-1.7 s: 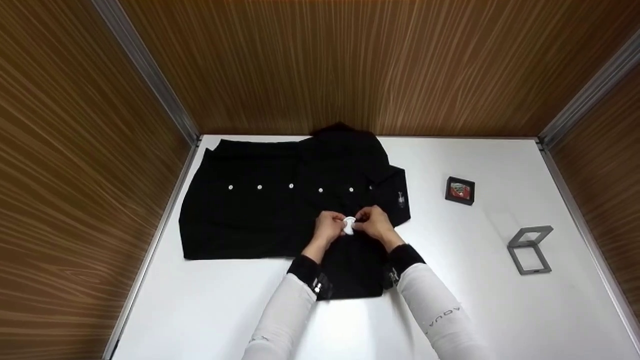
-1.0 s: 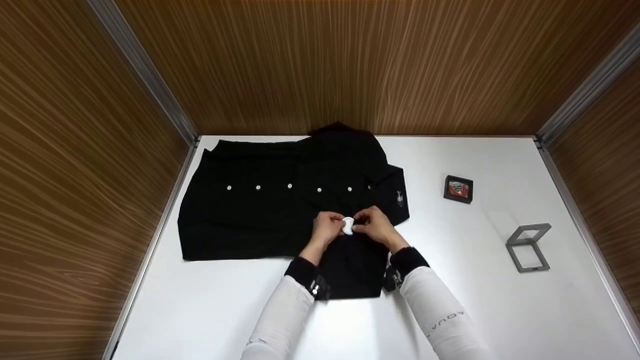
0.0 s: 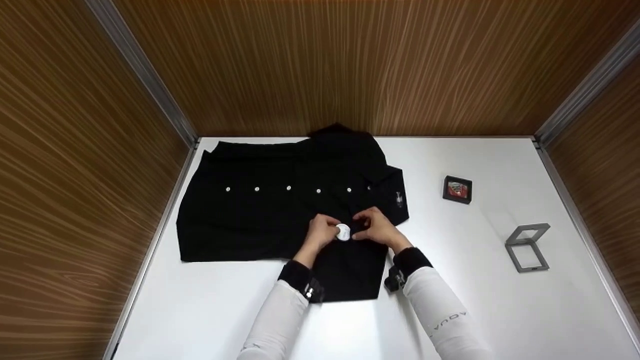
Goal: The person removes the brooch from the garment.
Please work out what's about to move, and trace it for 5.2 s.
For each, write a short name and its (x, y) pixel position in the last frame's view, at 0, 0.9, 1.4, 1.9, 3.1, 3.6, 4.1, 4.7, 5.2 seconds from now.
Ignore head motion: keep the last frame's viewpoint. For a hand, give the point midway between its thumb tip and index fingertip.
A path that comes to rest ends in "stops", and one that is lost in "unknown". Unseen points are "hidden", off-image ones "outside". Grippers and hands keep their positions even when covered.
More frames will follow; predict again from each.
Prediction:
round green brooch with white back: (342, 232) (337, 228) (335, 223) (334, 216) (345, 216) stops
left hand: (345, 225) (338, 221) (335, 218) (335, 212) (346, 212) stops

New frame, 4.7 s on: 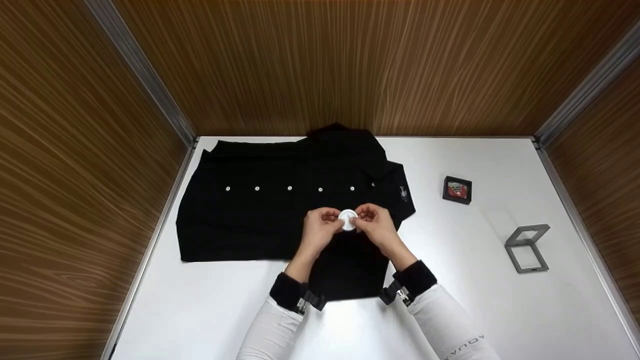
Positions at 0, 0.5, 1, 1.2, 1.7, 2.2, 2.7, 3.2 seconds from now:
round green brooch with white back: (348, 220) (348, 220) (350, 220) (350, 219) (352, 215) (357, 220) (386, 216) hidden
right hand: (358, 216) (358, 215) (360, 216) (361, 216) (364, 215) (369, 213) (397, 211) unknown

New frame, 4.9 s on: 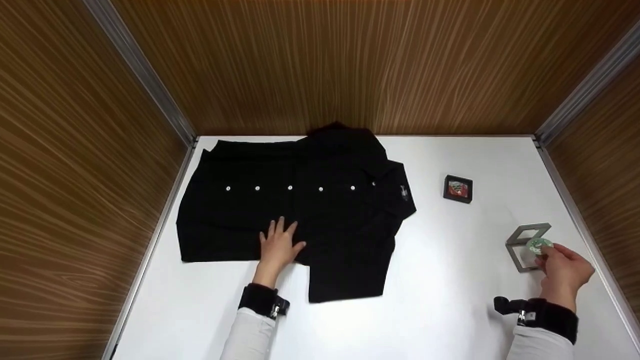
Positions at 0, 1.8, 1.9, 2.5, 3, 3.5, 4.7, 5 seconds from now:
round green brooch with white back: (539, 247) (527, 251) (527, 251) (527, 251) (516, 243) (504, 228) (507, 223) (507, 224)
gray hinged display case: (526, 249) (526, 249) (526, 249) (525, 248) (516, 240) (504, 225) stops
right hand: (548, 244) (554, 241) (556, 229) (533, 222) (522, 216) (515, 208) (519, 221) (517, 227)

